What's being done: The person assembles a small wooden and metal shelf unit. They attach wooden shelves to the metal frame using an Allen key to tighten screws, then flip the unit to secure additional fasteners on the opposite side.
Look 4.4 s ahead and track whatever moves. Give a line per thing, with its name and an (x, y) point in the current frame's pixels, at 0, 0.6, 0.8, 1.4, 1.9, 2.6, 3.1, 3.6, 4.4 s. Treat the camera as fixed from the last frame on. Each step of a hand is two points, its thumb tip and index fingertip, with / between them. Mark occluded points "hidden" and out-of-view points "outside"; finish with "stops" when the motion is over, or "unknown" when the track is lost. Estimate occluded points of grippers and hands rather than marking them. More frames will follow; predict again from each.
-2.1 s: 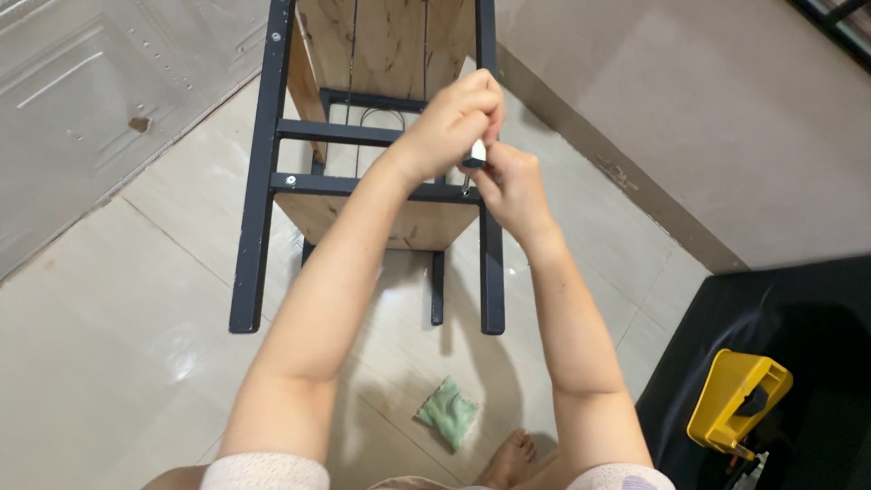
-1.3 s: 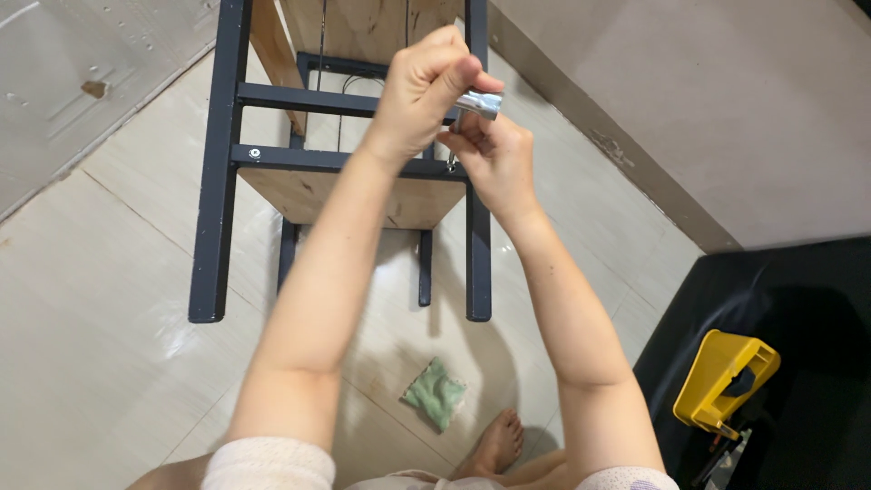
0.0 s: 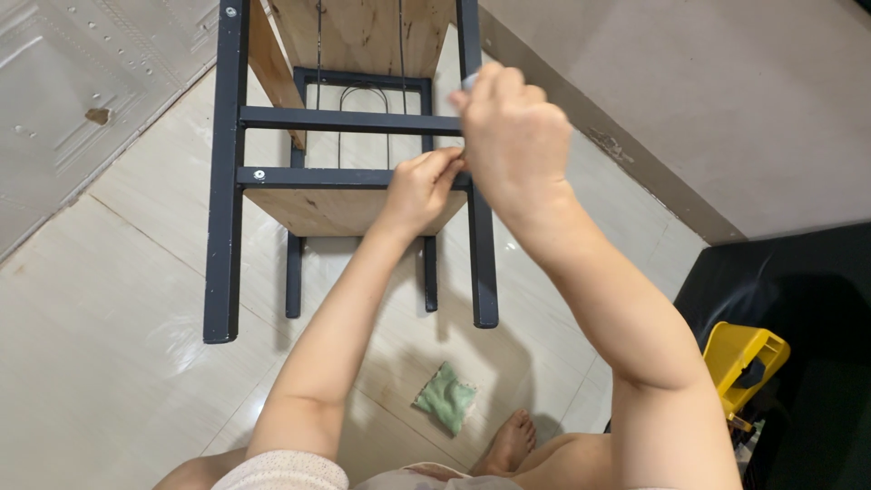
silver T-handle wrench: (470, 87) (450, 128) (437, 132) (441, 124) (439, 108) (452, 141) (443, 102) (459, 141) (462, 137)
right hand: (445, 112)/(483, 98) (480, 127)/(436, 104) (466, 130)/(456, 112) (461, 105)/(434, 88) (426, 126)/(470, 135) (474, 133)/(446, 116) (428, 109)/(479, 120) (482, 127)/(468, 108) (488, 120)/(448, 106)

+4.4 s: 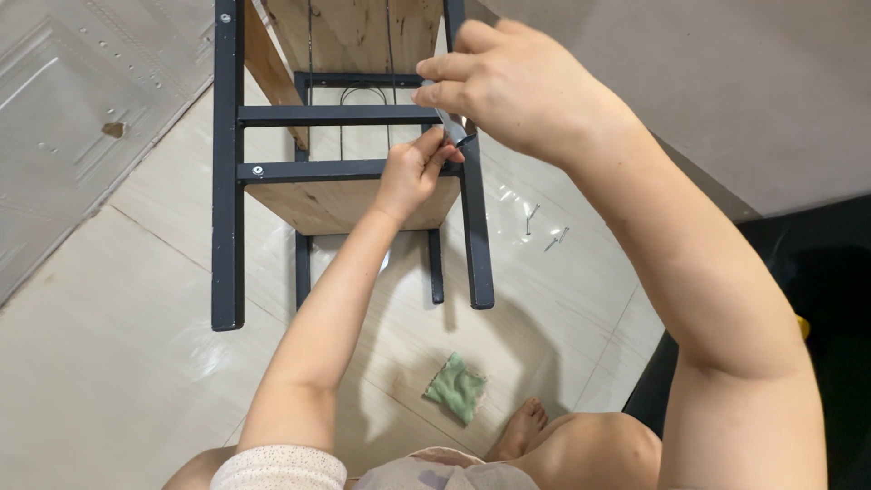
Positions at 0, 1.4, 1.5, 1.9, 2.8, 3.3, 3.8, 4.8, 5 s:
silver T-handle wrench: (450, 122) (441, 128) (428, 115) (445, 118) (444, 82) (447, 119) (438, 102) (453, 86) (450, 86)
right hand: (472, 103)/(431, 91) (471, 118)/(459, 97) (449, 121)/(465, 94) (420, 80)/(451, 85) (430, 98)/(485, 108) (478, 117)/(430, 89) (431, 124)/(478, 116) (431, 101)/(497, 110) (430, 98)/(490, 100)

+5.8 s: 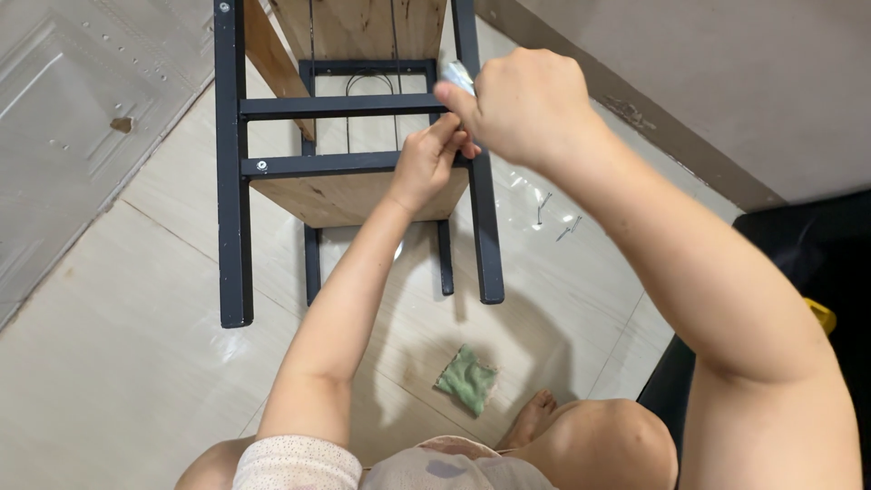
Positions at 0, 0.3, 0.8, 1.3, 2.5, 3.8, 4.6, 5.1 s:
silver T-handle wrench: (459, 80) (467, 118) (464, 110) (456, 74) (467, 104) (460, 102) (472, 121) (465, 116)
left hand: (463, 132)/(466, 129) (466, 131)/(463, 138) (462, 134)/(459, 140) (463, 134)/(465, 136) (464, 130)/(469, 135) (436, 79)/(438, 69) (499, 130)/(451, 68) (471, 135)/(462, 64)
right hand: (448, 89)/(505, 104) (482, 93)/(441, 77) (483, 99)/(443, 84) (430, 97)/(500, 109) (479, 75)/(483, 66) (457, 107)/(482, 82) (452, 75)/(451, 85) (470, 61)/(465, 85)

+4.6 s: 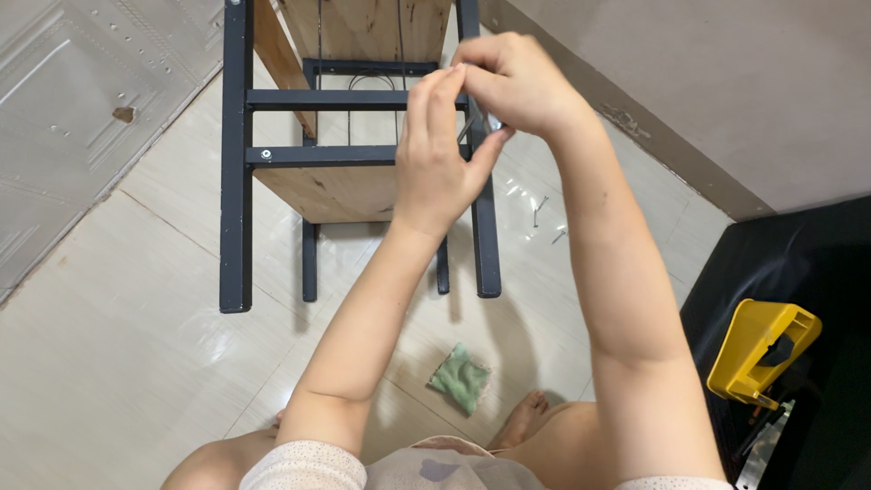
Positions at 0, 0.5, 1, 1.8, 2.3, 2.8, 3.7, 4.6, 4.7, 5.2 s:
silver T-handle wrench: (478, 120) (471, 115) (468, 102) (485, 96) (502, 66) (463, 87) (458, 96) (471, 50) (470, 47) (598, 88)
left hand: (505, 130)/(461, 67) (477, 133)/(472, 63) (450, 88)/(465, 70) (504, 40)/(506, 66) (505, 93)/(489, 51) (487, 95)/(454, 77) (464, 91)/(455, 89) (468, 13)/(482, 57) (454, 19)/(477, 60) (535, 156)/(526, 97)
right hand: (459, 74)/(457, 84) (477, 61)/(471, 85) (500, 64)/(493, 95) (488, 85)/(490, 113) (500, 76)/(498, 59) (465, 86)/(453, 49) (468, 112)/(480, 81) (457, 58)/(486, 76) (453, 58)/(487, 73) (625, 62)/(620, 70)

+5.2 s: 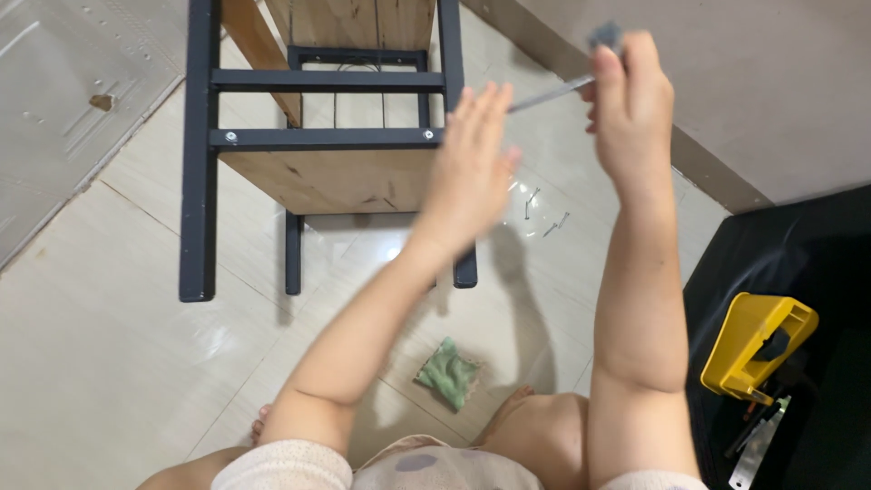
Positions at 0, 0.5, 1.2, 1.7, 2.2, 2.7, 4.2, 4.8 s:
silver T-handle wrench: (574, 83) (518, 199) (495, 202) (510, 202) stops
wood and black metal shelf unit: (339, 98) (339, 98) (339, 98) (339, 98) (339, 98) (322, 105) (368, 131) (374, 136)
left hand: (515, 154)/(505, 94) (489, 223)/(492, 216) (470, 229)/(469, 226) (428, 203)/(401, 178) (487, 154)/(459, 108) (431, 96)/(395, 58) (265, 143)/(231, 112) (256, 153)/(224, 125)
right hand: (603, 56)/(600, 65) (516, 189)/(515, 202) (485, 209)/(487, 198) (420, 234)/(433, 216) (415, 232)/(431, 216) (448, 224)/(456, 211) (513, 208)/(528, 191) (517, 203)/(535, 183)

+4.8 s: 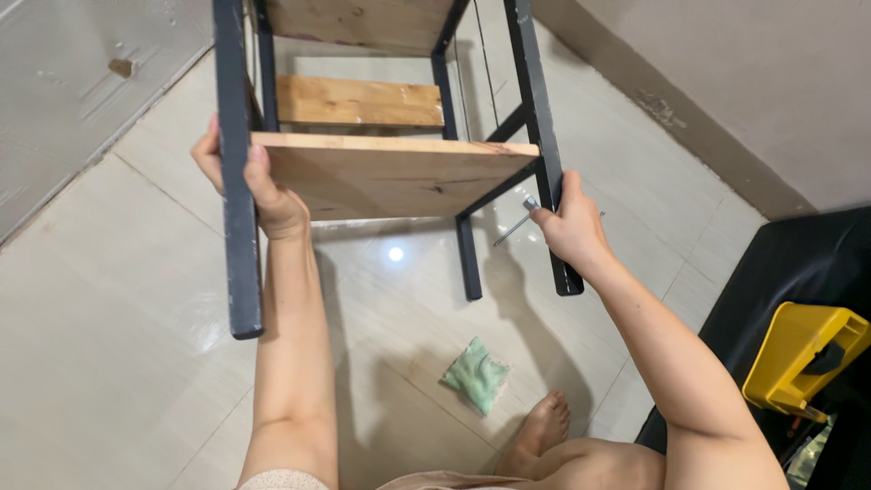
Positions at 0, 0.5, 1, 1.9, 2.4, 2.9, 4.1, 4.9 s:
wood and black metal shelf unit: (385, 133) (410, 124) (422, 131) (413, 132) (409, 122) (381, 119) (312, 119) (349, 111)
left hand: (253, 149)/(218, 115) (294, 148)/(265, 119) (315, 161)/(284, 138) (301, 193)/(256, 147) (266, 193)/(229, 142) (238, 197)/(200, 152) (194, 225)/(159, 180) (226, 229)/(204, 175)
right hand: (535, 209)/(554, 188) (554, 208)/(577, 185) (557, 204)/(581, 181) (560, 151)/(539, 142) (546, 132)/(531, 116) (503, 103)/(494, 85) (345, 106)/(359, 45) (453, 94)/(445, 62)

